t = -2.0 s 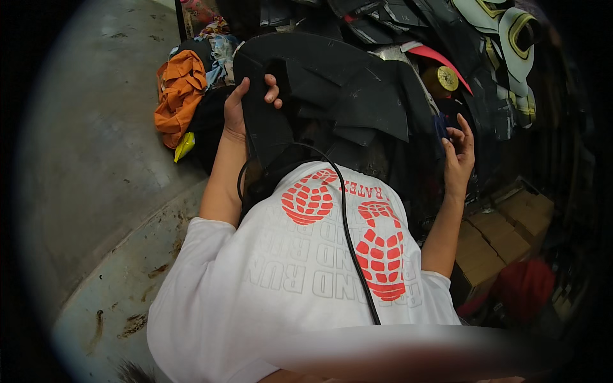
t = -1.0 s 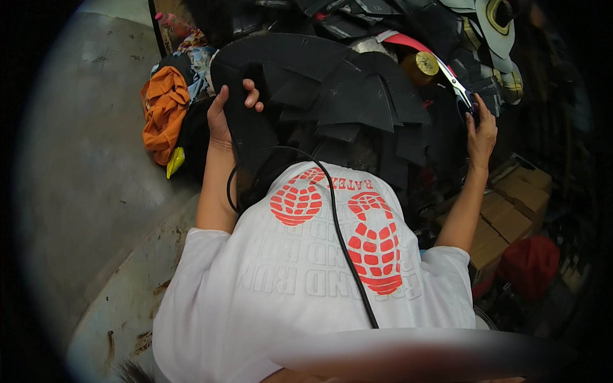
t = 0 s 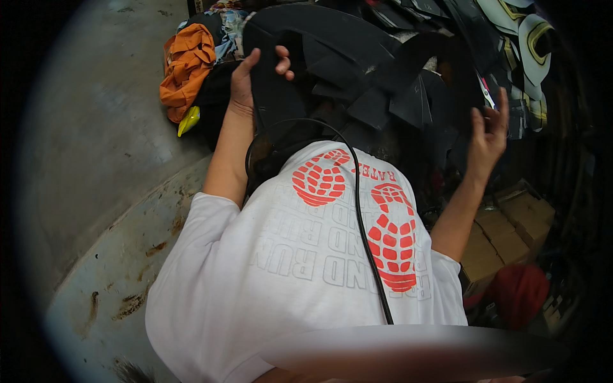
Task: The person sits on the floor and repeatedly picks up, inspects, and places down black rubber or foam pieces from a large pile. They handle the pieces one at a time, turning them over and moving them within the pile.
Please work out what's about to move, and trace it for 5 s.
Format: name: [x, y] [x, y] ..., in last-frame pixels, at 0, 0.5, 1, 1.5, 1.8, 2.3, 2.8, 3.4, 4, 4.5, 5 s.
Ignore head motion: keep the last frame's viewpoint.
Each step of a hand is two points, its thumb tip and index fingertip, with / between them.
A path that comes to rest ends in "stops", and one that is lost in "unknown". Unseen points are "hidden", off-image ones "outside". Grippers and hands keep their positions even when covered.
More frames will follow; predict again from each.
stack of black U-shaped pieces: [287, 23] [248, 7] [258, 11] [251, 12] [248, 10] [253, 10] [278, 20] [217, 20] [215, 10] [371, 12] [385, 33]
bunch of black U-shaped pieces with red backing: [436, 48] [413, 32] [391, 42] [423, 41] [511, 46] [413, 52] [394, 46] [417, 36] [467, 43] [530, 111] [512, 74]
left hand: [254, 50]/[281, 52] [215, 46]/[238, 40] [225, 45]/[253, 41] [215, 47]/[244, 40] [216, 47]/[243, 41] [215, 48]/[242, 43] [249, 47]/[278, 48] [197, 52]/[221, 38] [191, 45]/[213, 33] [358, 21]/[377, 35] [376, 43]/[360, 14]
right hand: [474, 108]/[501, 91] [440, 100]/[465, 81] [395, 97]/[428, 63] [451, 95]/[488, 76] [516, 120]/[538, 115] [422, 102]/[454, 73] [418, 94]/[443, 57] [448, 100]/[485, 72] [470, 121]/[507, 98] [506, 175]/[539, 152] [493, 149]/[531, 125]

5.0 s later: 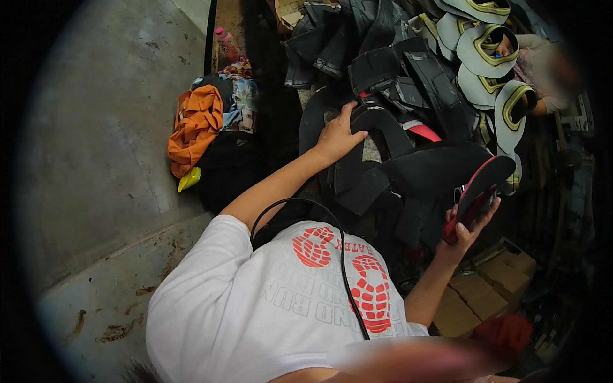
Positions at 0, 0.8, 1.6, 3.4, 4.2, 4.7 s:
bunch of black U-shaped pieces with red backing: [474, 163] [392, 125] [386, 141] [385, 162] [398, 165] [401, 168]
left hand: [364, 133]/[353, 105] [356, 151]/[367, 143] [349, 171]/[362, 156] [347, 132]/[348, 127] [349, 129]/[351, 126] [347, 127]/[353, 124]
right hand: [457, 225]/[495, 197] [392, 182]/[435, 148] [397, 182]/[434, 155] [379, 207]/[405, 204] [379, 207]/[408, 205] [381, 209]/[410, 210]

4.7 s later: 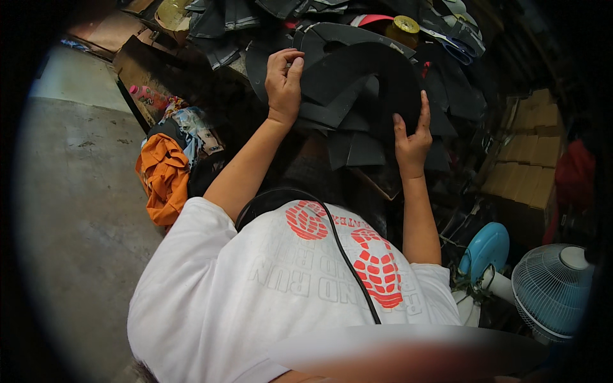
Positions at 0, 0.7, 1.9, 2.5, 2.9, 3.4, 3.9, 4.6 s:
stack of black U-shaped pieces: [333, 34] [333, 34] [333, 34] [333, 34] [333, 34] [333, 34] [327, 37] [321, 28]
bunch of black U-shaped pieces with red backing: [381, 59] [382, 58] [522, 136] [421, 92] [339, 88] [171, 90] [163, 100] [157, 102]
left hand: [297, 59]/[302, 54] [298, 56]/[305, 51] [354, 136]/[363, 107] [299, 67]/[357, 79] [301, 117]/[326, 118] [164, 138]/[180, 131] [160, 148]/[175, 144] [154, 151]/[168, 146]
right hand: [396, 115]/[423, 93] [399, 107]/[433, 88] [513, 207]/[517, 188] [440, 149]/[466, 125] [385, 128]/[408, 86] [349, 87]/[349, 53] [334, 95]/[350, 43] [336, 88]/[348, 35]

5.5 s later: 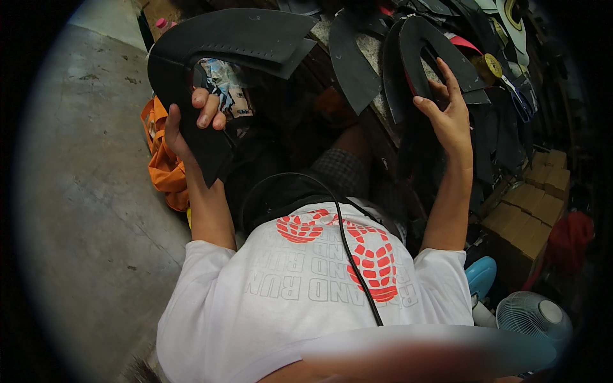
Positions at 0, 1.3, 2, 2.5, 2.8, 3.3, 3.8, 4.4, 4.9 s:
stack of black U-shaped pieces: [420, 36] [412, 33] [414, 34] [410, 33] [409, 31] [412, 29] [409, 27] [431, 45] [410, 45]
bunch of black U-shaped pieces with red backing: [192, 40] [224, 32] [226, 42] [237, 36] [233, 35] [232, 44] [232, 36] [196, 54] [178, 66]
left hand: [171, 108]/[192, 93] [177, 110]/[225, 86] [197, 98]/[245, 105] [193, 103]/[243, 90] [189, 106]/[231, 64] [190, 113]/[225, 69] [190, 109]/[228, 67] [168, 128]/[195, 93] [164, 139]/[179, 88]
right hand: [415, 98]/[438, 62] [384, 115]/[419, 62] [390, 112]/[417, 63] [415, 98]/[434, 64] [399, 104]/[434, 63] [403, 105]/[439, 65] [393, 109]/[422, 69] [467, 94]/[486, 70] [432, 59]/[435, 22]

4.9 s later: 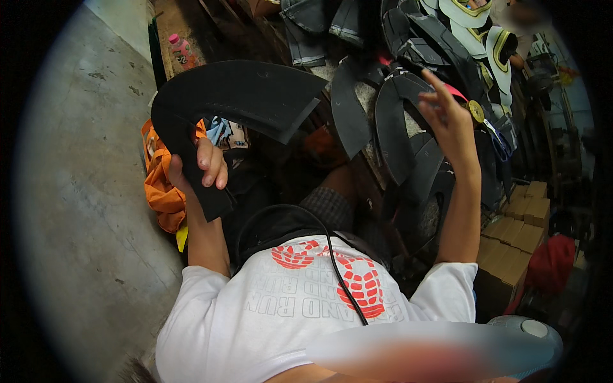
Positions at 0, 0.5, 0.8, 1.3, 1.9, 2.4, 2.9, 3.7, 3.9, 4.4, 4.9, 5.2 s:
blue-handled scissors: [493, 132] [493, 132] [493, 132] [493, 132] [493, 132] [499, 143] [498, 171] [442, 131] stops
bunch of black U-shaped pieces with red backing: [196, 91] [207, 87] [228, 83] [277, 96] [268, 76] [265, 83] [271, 81] [277, 81] [282, 85] [282, 84] [271, 82] [256, 79]
black U-shaped piece with red backing: [454, 91] [454, 91] [454, 91] [454, 91] [454, 91] [454, 91] [454, 91] [454, 91] [442, 89] [479, 63] [537, 107] [436, 116]
left hand: [173, 160]/[194, 112] [174, 156]/[201, 109] [188, 151]/[217, 117] [224, 153]/[268, 127] [219, 142]/[251, 150] [216, 148]/[260, 111] [222, 140]/[263, 108] [231, 136]/[268, 102] [237, 143]/[276, 108] [237, 141]/[277, 108] [227, 146]/[268, 108] [210, 144]/[245, 109]
right hand: [422, 109]/[428, 75] [450, 91]/[448, 60] [466, 75]/[450, 44] [476, 64]/[475, 43] [491, 138]/[497, 117] [507, 163]/[513, 136] [499, 193]/[518, 169] [467, 98]/[456, 64] [454, 83]/[435, 49] [494, 59]/[498, 37] unknown

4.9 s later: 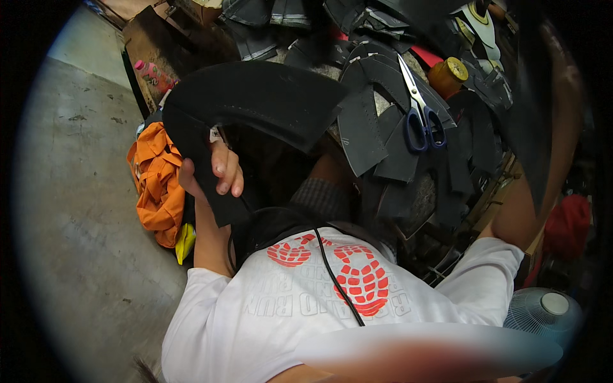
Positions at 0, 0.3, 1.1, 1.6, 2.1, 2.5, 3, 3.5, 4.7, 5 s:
bunch of black U-shaped pieces with red backing: [209, 92] [196, 93] [199, 89] [165, 90] [144, 86] [171, 79] [198, 72] [205, 73] [206, 81] [204, 85]
black U-shaped piece with red backing: [522, 48] [412, 82] [407, 76] [518, 137] [407, 115] [417, 109] [408, 112] stops
black U-shaped piece with red backing: [427, 56] [427, 56] [427, 56] [427, 56] [427, 56] [427, 56] [421, 53] [423, 45] [518, 20] hidden
left hand: [183, 163]/[212, 117] [170, 165]/[191, 124] [168, 170]/[196, 122] [150, 163]/[158, 129] [146, 158]/[163, 102] [154, 157]/[176, 104] [173, 151]/[203, 103] [175, 143]/[203, 117] [171, 152]/[198, 139] [168, 162]/[197, 116]

